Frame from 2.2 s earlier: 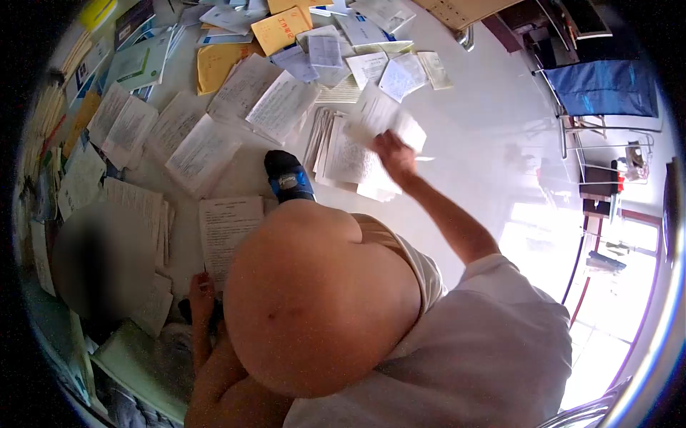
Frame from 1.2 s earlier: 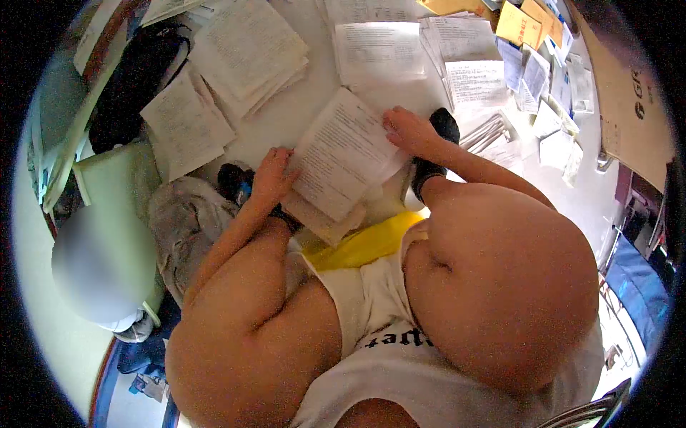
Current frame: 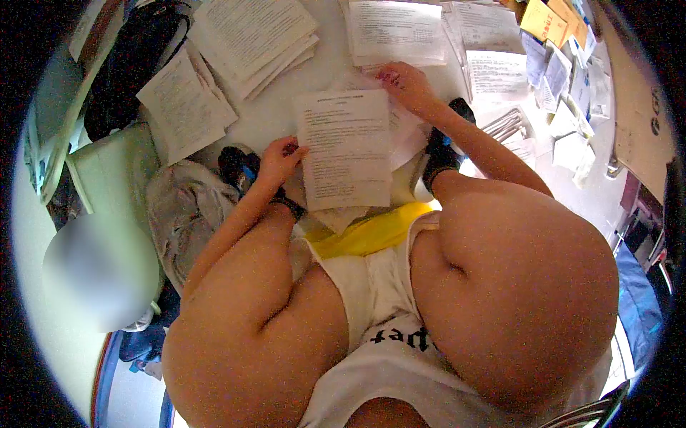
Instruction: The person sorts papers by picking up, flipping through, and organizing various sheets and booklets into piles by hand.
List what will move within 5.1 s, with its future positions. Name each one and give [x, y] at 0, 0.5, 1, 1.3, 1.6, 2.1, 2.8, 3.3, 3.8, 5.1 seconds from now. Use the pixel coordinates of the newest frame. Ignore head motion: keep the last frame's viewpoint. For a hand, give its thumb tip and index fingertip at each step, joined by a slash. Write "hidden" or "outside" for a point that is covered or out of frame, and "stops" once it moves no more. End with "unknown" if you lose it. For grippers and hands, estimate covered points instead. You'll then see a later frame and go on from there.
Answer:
folded printed exam sheet: [345, 149] [343, 148] [343, 146] [343, 147] [344, 146] [340, 140] [335, 145] [331, 128] [336, 108] [352, 114]
left hand: [304, 150]/[301, 147] [304, 151]/[302, 151] [304, 149]/[301, 149] [305, 150]/[302, 150] [304, 149]/[301, 149] [303, 129]/[303, 122] [307, 129]/[309, 128] [270, 127]/[276, 125] [253, 122]/[255, 124] [268, 125]/[262, 123]
right hand: [381, 79]/[380, 72] [387, 101]/[386, 95] [387, 100]/[382, 82] [388, 99]/[381, 84] [382, 104]/[381, 94] [387, 74]/[394, 69] [316, 134]/[316, 123] [378, 91]/[369, 89] [431, 51]/[419, 52] [426, 57]/[411, 63]

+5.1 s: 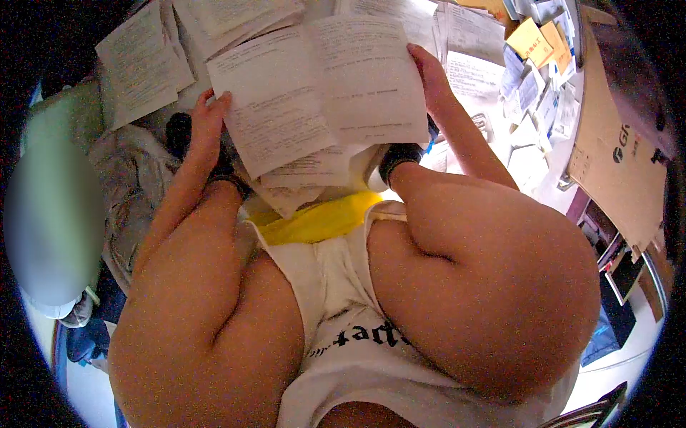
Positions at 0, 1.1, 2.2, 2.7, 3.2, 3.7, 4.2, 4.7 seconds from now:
folded printed exam sheet: [322, 91] [331, 96] outside outside hidden hidden hidden hidden
folded printed exam sheet: [309, 169] [309, 169] [309, 169] [309, 169] [309, 169] [309, 124] stops
left hand: [227, 92]/[220, 90] [222, 81]/[214, 74] [262, 110]/[266, 102] [246, 129]/[250, 117] [256, 137]/[258, 121] [260, 124]/[259, 107] [264, 118]/[261, 96] [266, 119]/[261, 97]
right hand: [412, 48]/[393, 51] [418, 43]/[405, 49] outside unknown

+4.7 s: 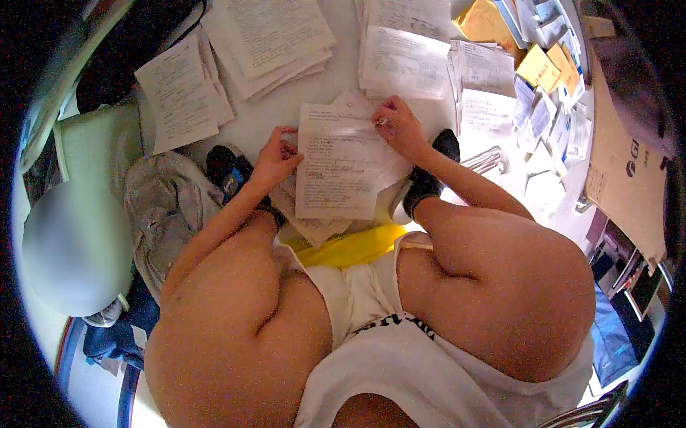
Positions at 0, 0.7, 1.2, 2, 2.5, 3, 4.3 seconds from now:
folded printed exam sheet: [338, 162] [339, 162] [338, 162] [347, 159] [379, 158] [373, 151] outside
exam sheet with handwriting: hidden hidden hidden hidden [297, 153] [297, 153] [322, 151]
left hand: [300, 156]/[295, 136] [302, 148]/[300, 146] [303, 146]/[300, 144] [302, 146]/[298, 134] [286, 147]/[281, 131] [304, 144]/[302, 124] [284, 147]/[270, 132]
right hand: [383, 127]/[381, 120] [379, 112]/[375, 112] [390, 114]/[376, 110] [389, 127]/[389, 127] [405, 118]/[411, 118] [400, 108]/[397, 101] outside

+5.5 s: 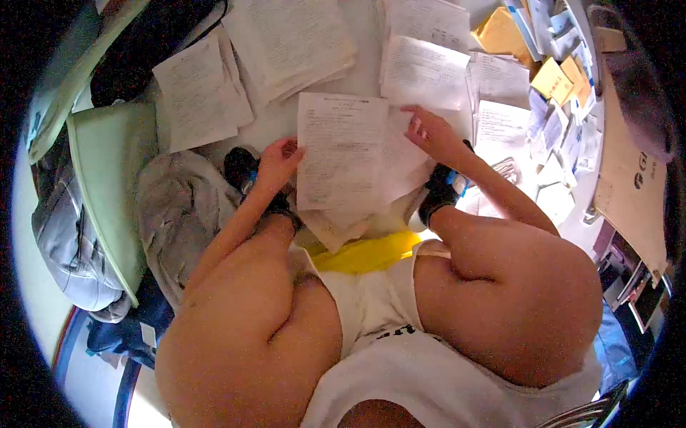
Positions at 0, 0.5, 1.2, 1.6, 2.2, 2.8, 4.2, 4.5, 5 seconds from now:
exam sheet with handwriting: [342, 151] [345, 150] [345, 154] [345, 154] [430, 4] outside hidden hidden hidden
lined paper sheet: hidden hidden hidden hidden [353, 157] [353, 157] [364, 159] [374, 172] [364, 110]
left hand: [301, 150]/[296, 145] [305, 148]/[303, 144] [306, 150]/[304, 143] [310, 153]/[306, 141] [312, 166]/[307, 150] [298, 154]/[300, 139] [351, 148]/[345, 140] [393, 161]/[391, 150] [337, 114]/[336, 104]
right hand: [410, 133]/[405, 111] [377, 125]/[372, 97] [369, 119]/[363, 106] [373, 115]/[377, 105] outside outside [379, 143]/[379, 113] [377, 124]/[382, 121] [411, 120]/[408, 104]

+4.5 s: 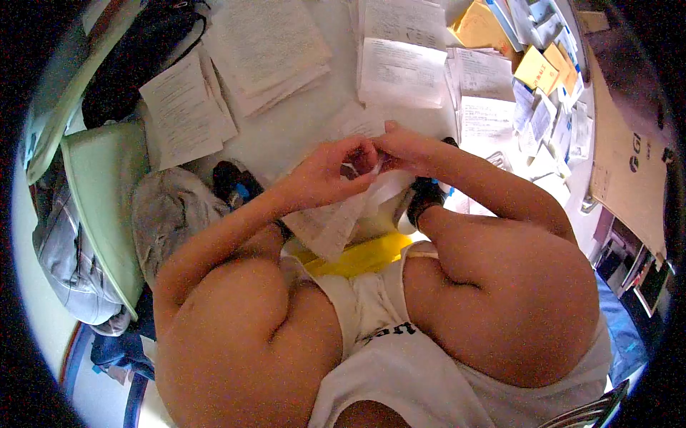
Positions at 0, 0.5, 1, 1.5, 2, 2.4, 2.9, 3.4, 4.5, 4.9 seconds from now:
lined paper sheet: [359, 187] [347, 127] [563, 147] [506, 218] [499, 196] [499, 196] [499, 196] [499, 196] hidden hidden
creased exam sheet with dark picture: hidden hidden [370, 180] [370, 180] [370, 180] [346, 133] [356, 141] [341, 108] [347, 146] [367, 107]
left hand: [374, 178]/[372, 167] [319, 134]/[318, 123] [322, 165]/[323, 145] [329, 171]/[327, 152] [339, 180]/[333, 145] [331, 152]/[323, 136] [322, 152]/[320, 140] [314, 134]/[315, 123] [312, 141]/[312, 131] [295, 115]/[316, 113]
right hand: [360, 140]/[367, 136] [393, 134]/[391, 118] [578, 173]/[577, 165] [523, 207]/[525, 197] [521, 179]/[526, 172] [406, 133]/[402, 119] [391, 123]/[385, 112] [400, 113]/[396, 90] [380, 147]/[381, 131] [403, 98]/[407, 89]

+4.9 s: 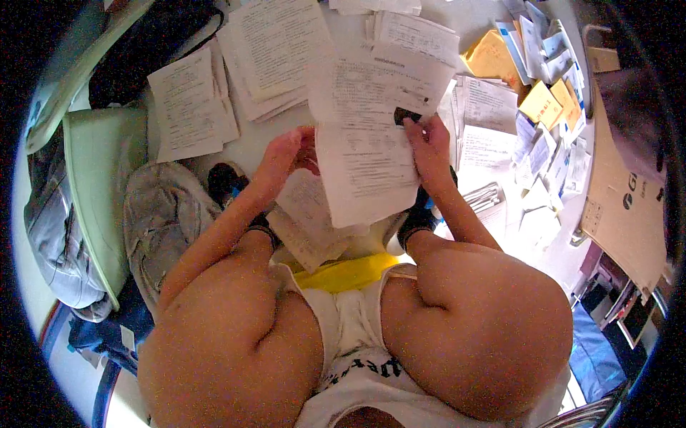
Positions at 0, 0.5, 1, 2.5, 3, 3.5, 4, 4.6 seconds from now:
creased exam sheet with dark picture: [370, 128] [357, 161] [355, 149] [369, 136] [356, 145] [450, 62] [449, 68] [449, 68]
printed sheet with gray square picture: [381, 220] [381, 220] [381, 220] [381, 220] [381, 220] [381, 220] [350, 189] [390, 135]
left hand: [297, 130]/[318, 129] [332, 157]/[332, 161] [326, 154]/[339, 166] [286, 122]/[299, 106] [307, 138]/[314, 123] [307, 173]/[304, 142] [309, 174]/[308, 156] [312, 154]/[307, 125]
right hand: [406, 124]/[411, 114] [349, 164]/[363, 143] [339, 169]/[363, 148] [445, 119]/[427, 116] [386, 133]/[398, 122] [464, 67]/[466, 65] [454, 93]/[476, 83] [408, 126]/[402, 122]

